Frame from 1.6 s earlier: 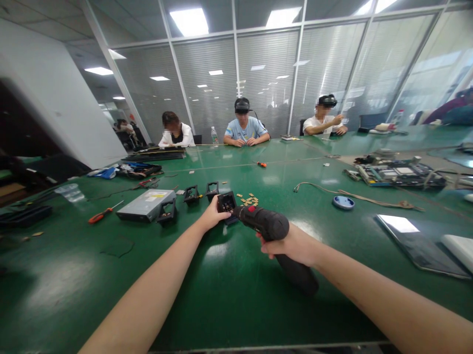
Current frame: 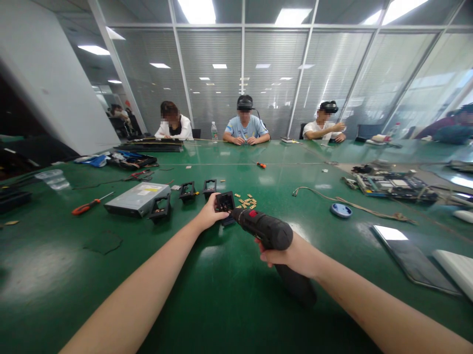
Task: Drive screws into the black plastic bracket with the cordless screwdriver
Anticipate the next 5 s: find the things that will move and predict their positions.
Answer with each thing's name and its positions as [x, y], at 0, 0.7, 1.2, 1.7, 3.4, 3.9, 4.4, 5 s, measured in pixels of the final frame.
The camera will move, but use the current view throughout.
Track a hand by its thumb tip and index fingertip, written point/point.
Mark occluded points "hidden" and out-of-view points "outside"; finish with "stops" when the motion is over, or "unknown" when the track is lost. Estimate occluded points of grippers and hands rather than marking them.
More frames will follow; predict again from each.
black and red cordless screwdriver: [271, 232] [273, 236] [279, 243] [278, 245] hidden hidden hidden [279, 242]
right hand: [264, 261]/[258, 247] [264, 261]/[263, 250] [264, 266]/[265, 254] [264, 270]/[259, 251] unknown

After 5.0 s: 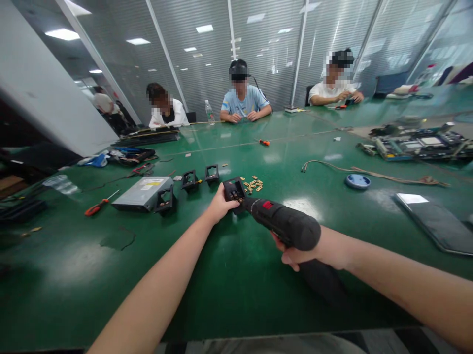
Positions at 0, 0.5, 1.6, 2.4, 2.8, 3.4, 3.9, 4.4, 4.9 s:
black and red cordless screwdriver: [290, 225] [288, 224] [293, 219] [284, 225] [270, 235] [281, 224] [292, 209] [295, 203] [291, 210]
right hand: [281, 266]/[280, 247] [280, 265]/[277, 244] [288, 262]/[265, 239] [286, 271]/[272, 250] [269, 281]/[261, 258] [279, 267]/[271, 250] [298, 245]/[280, 238] [301, 236]/[285, 232] [295, 247]/[283, 234]

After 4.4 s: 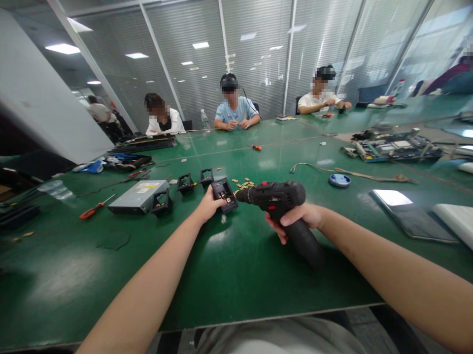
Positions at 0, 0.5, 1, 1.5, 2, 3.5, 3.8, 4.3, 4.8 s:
black and red cordless screwdriver: [279, 198] [275, 203] [276, 203] [276, 204] [274, 204] [272, 212] stops
right hand: [284, 226]/[272, 224] [278, 235]/[270, 226] [278, 236]/[270, 226] [278, 237]/[271, 227] [277, 237]/[271, 228] [273, 246]/[270, 231] stops

